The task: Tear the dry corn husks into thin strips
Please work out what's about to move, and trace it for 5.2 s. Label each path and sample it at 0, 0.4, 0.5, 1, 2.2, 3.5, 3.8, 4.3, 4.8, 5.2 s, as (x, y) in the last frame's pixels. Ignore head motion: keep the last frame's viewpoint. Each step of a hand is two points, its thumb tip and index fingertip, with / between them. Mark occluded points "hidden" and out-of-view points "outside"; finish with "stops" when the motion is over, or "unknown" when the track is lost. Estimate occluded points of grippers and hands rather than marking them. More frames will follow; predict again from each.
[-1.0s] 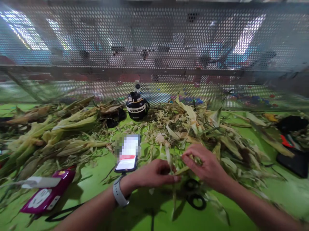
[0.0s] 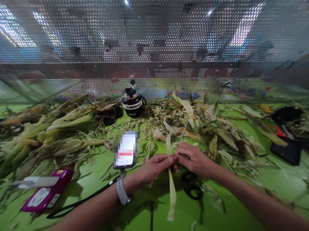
pale crossed corn husk strips: (170, 160) (171, 161) (172, 160) (172, 160) (170, 153) (168, 160) (168, 156) (167, 146) (166, 151) (172, 155)
left hand: (176, 158)/(177, 169) (176, 160)/(169, 170) (173, 156)/(172, 168) (176, 159)/(170, 170) (169, 149)/(170, 155) (167, 166)/(172, 164) (167, 157)/(171, 161) (165, 146)/(163, 146) (163, 150)/(165, 145) (167, 160)/(176, 155)
right hand: (174, 154)/(179, 163) (175, 150)/(181, 154) (177, 147)/(183, 154) (176, 152)/(182, 157) (184, 141)/(183, 140) (174, 157)/(175, 157) (173, 152)/(177, 157) (178, 151)/(173, 139) (176, 159)/(171, 158) (177, 154)/(174, 156)

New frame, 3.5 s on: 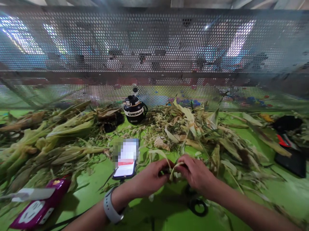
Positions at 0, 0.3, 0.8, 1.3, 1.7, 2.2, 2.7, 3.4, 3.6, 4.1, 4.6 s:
pale crossed corn husk strips: (171, 171) (170, 166) (169, 155) (168, 161) (175, 166) (175, 162) (168, 157) (174, 162) (175, 166) (174, 164) (173, 168)
left hand: (169, 177)/(175, 174) (170, 168)/(174, 172) (167, 155)/(164, 155) (165, 159)/(167, 154) (170, 171)/(179, 165) (175, 171)/(175, 161) (166, 155)/(166, 150) (171, 167)/(178, 164) (171, 166)/(178, 161) (174, 165)/(172, 159) (176, 170)/(172, 167)
right hand: (177, 167)/(177, 167) (176, 162)/(179, 167) (180, 161)/(176, 148) (179, 170)/(173, 169) (180, 165)/(177, 167) (179, 163)/(178, 167) (177, 164)/(175, 155) (180, 164)/(177, 165) (181, 164)/(179, 166) (179, 164)/(183, 150) (178, 174)/(176, 175)

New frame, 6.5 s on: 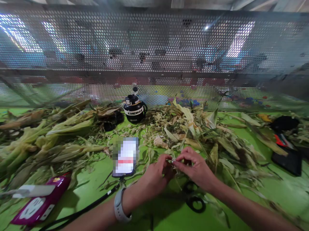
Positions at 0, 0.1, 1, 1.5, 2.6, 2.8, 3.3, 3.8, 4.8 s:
pale crossed corn husk strips: (172, 162) (173, 165) (177, 177) (174, 167) (162, 150) (167, 156) (165, 155) (171, 164) (174, 173)
right hand: (174, 163)/(176, 166) (175, 162)/(176, 164) (174, 161)/(175, 165) (176, 157)/(183, 166) (178, 155)/(180, 165) (167, 177)/(163, 174) (166, 185)/(171, 191) (172, 169)/(172, 160) (174, 183)/(172, 173)

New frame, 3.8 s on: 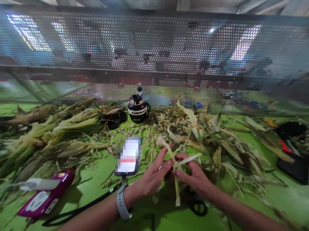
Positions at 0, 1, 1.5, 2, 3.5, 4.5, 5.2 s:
pale crossed corn husk strips: (174, 165) (177, 174) (178, 160) (183, 158) (172, 172) (176, 178) (176, 179)
right hand: (175, 171)/(175, 161) (177, 184)/(175, 174) (177, 168)/(178, 162) (181, 163)/(182, 156) (178, 174)/(181, 182) (180, 180)/(175, 178) (187, 176)/(180, 177)

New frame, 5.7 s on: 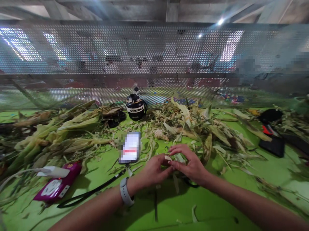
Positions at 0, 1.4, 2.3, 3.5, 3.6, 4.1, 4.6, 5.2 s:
pale crossed corn husk strips: (173, 160) (164, 149) (167, 150) (172, 149) (170, 154) (171, 158) (171, 156) (169, 151)
left hand: (174, 167)/(173, 170) (166, 146)/(167, 146) (167, 152)/(167, 146) (172, 159)/(167, 145) (170, 157)/(169, 151) (172, 163)/(171, 159) (170, 157)/(174, 155) (171, 154)/(171, 156)
right hand: (171, 162)/(171, 156) (175, 172)/(169, 164) (167, 165)/(165, 167) (179, 145)/(183, 154) (175, 149)/(177, 151) (172, 152)/(176, 154) (173, 150)/(174, 151) (173, 148)/(173, 143)

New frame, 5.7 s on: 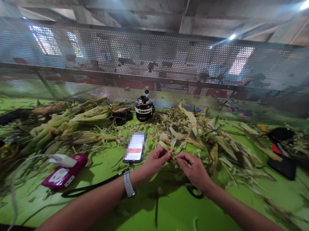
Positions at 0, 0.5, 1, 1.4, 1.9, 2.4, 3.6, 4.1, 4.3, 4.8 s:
pale crossed corn husk strips: (172, 153) (172, 155) (169, 153) (169, 152) (172, 157) (173, 159) (173, 153) (173, 157) (174, 160) (176, 159)
left hand: (174, 154)/(173, 155) (173, 152)/(172, 152) (173, 153)/(170, 152) (172, 156)/(172, 152) (169, 166)/(171, 167) (171, 163)/(174, 147) (171, 153)/(166, 150) (173, 156)/(170, 154) (175, 163)/(175, 163) (176, 163)/(174, 157)
right hand: (177, 160)/(175, 163) (177, 162)/(175, 166) (174, 169)/(169, 167) (176, 164)/(172, 160) (176, 167)/(171, 164) (178, 162)/(177, 161) (180, 166)/(171, 160) (178, 170)/(171, 168) (181, 161)/(177, 159) (179, 155)/(179, 160)

